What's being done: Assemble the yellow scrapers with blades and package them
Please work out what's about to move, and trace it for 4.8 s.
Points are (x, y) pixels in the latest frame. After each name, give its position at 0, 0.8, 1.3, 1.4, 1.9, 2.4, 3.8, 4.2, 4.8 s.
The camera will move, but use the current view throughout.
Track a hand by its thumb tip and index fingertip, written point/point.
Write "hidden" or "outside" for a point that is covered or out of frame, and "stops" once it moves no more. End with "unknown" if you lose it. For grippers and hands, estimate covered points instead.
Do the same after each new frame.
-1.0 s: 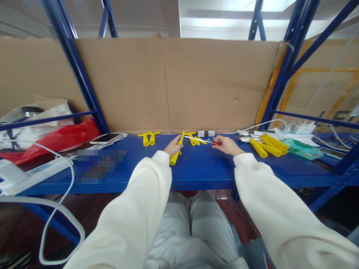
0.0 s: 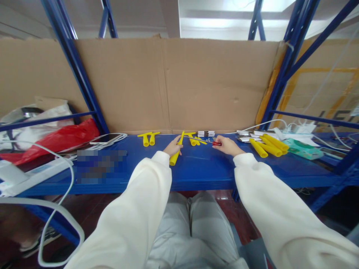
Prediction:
left hand: (183, 146)/(181, 135) (183, 146)/(182, 135) (183, 146)/(182, 135) (182, 146)/(181, 135) (182, 147)/(176, 138) (182, 145)/(180, 139) (182, 147)/(186, 142) stops

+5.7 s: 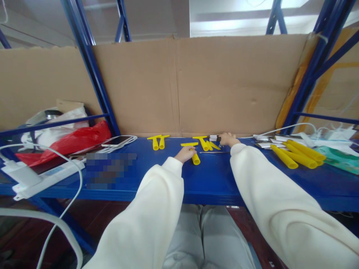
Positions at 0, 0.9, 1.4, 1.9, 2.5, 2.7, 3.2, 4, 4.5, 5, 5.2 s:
yellow T-shaped scraper: (194, 154) (194, 154) (195, 154) (195, 154) (195, 154) (195, 154) (191, 155) (184, 145) (184, 143) (196, 144) (201, 146)
black and white packaging card: (218, 137) (218, 124) (201, 139) (202, 139) (204, 132) (205, 132) (206, 134) (207, 137) (202, 140) stops
left hand: (196, 152)/(198, 149) (197, 147)/(196, 146) (199, 138)/(199, 139) (198, 135)/(196, 140) unknown
right hand: (220, 143)/(217, 138) (222, 126)/(219, 128) (210, 140)/(203, 139) (210, 141)/(203, 141) (211, 135)/(214, 139) (211, 135)/(214, 138) (213, 134)/(216, 137) (215, 132)/(218, 138) (210, 135)/(212, 140) (209, 137)/(212, 141) (208, 139)/(211, 142)

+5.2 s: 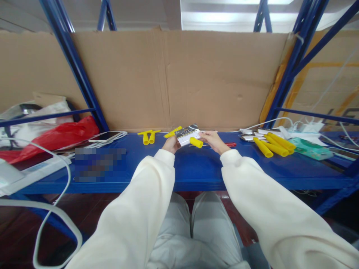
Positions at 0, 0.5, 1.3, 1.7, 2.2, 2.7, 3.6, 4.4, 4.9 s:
yellow T-shaped scraper: (188, 139) (199, 144) (201, 146) (203, 146) (203, 148) (202, 150) (204, 148) (266, 133) (261, 144)
black and white packaging card: (188, 134) (191, 131) (192, 130) (193, 130) (191, 132) (189, 136) (192, 131) (262, 119) (253, 133)
right hand: (196, 132)/(198, 136) (198, 130)/(202, 134) (199, 129)/(203, 133) (195, 137)/(197, 132) (194, 146)/(194, 131) (194, 148)/(191, 131) (194, 143)/(190, 137) (259, 132)/(256, 125) (258, 138)/(256, 138)

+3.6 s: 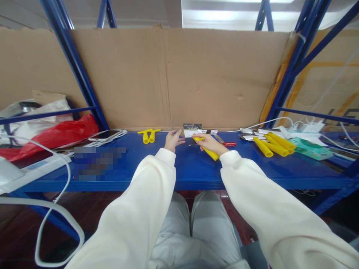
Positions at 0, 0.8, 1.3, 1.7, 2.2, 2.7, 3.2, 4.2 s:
yellow T-shaped scraper: (205, 147) (267, 133) (261, 144) (258, 145) stops
black and white packaging card: (192, 130) (263, 119) (253, 133) stops
yellow T-shaped scraper: hidden (193, 135) (193, 135) (193, 135) (193, 135) (190, 137) (186, 139) (182, 140)
left hand: (181, 130)/(178, 129) (181, 136)/(179, 131) (181, 137)/(180, 132) (182, 137)/(181, 132) (184, 140)/(187, 137) (182, 141)/(183, 136) (182, 147)/(186, 139) (179, 142)/(181, 137)
right hand: (195, 142)/(190, 136) (260, 132)/(257, 124) (258, 138)/(257, 138) (248, 137)/(247, 136) (212, 132)/(209, 130) (193, 142)/(185, 140) (200, 142)/(195, 140) (227, 140)/(226, 138)

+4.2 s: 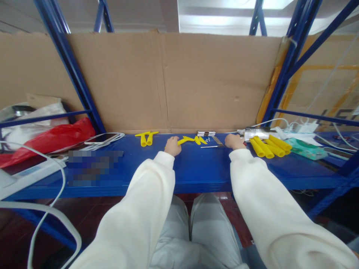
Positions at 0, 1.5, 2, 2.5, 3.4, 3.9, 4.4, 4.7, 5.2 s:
yellow T-shaped scraper: (181, 142) (181, 150) stops
metal scraper blade: (217, 140) (215, 140) (200, 135) (196, 139) (192, 139) (193, 140) (195, 140) (195, 141) (197, 144)
left hand: (178, 145)/(179, 139) (188, 150)/(188, 148) (186, 147)/(185, 146) (186, 143)/(187, 140) (186, 144)/(188, 141) (187, 145)/(191, 139) (188, 145)/(193, 140) (188, 146)/(194, 141) (190, 147)/(195, 144)
right hand: (224, 141)/(224, 139) (217, 141)/(220, 140) (207, 138)/(205, 139) (197, 143)/(197, 144) (196, 144)/(197, 146) (196, 145)/(197, 147) (195, 145)/(197, 146) (195, 146)/(197, 147) (194, 149)/(200, 151)

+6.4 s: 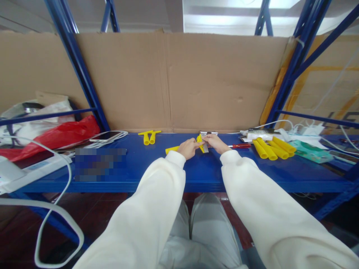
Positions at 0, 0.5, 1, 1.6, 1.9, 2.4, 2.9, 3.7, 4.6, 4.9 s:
metal scraper blade: (204, 146) (197, 143) (199, 143) (198, 143) (199, 143) (199, 143) (199, 143) (200, 145) hidden hidden
left hand: (197, 146)/(204, 143) (192, 147)/(198, 143) (193, 147)/(198, 142) (194, 147)/(198, 143) (193, 147)/(198, 143) (193, 147)/(198, 142) (193, 147)/(198, 141) (194, 148)/(196, 136) (195, 148)/(198, 136) (195, 147)/(199, 142)
right hand: (200, 137)/(202, 140) (209, 142)/(206, 143) (205, 144)/(206, 145) (210, 142)/(209, 141) (212, 139)/(210, 139) (210, 132)/(209, 134) (210, 137)/(208, 138) (198, 139)/(202, 142) (200, 141)/(203, 138) (200, 141)/(202, 136)

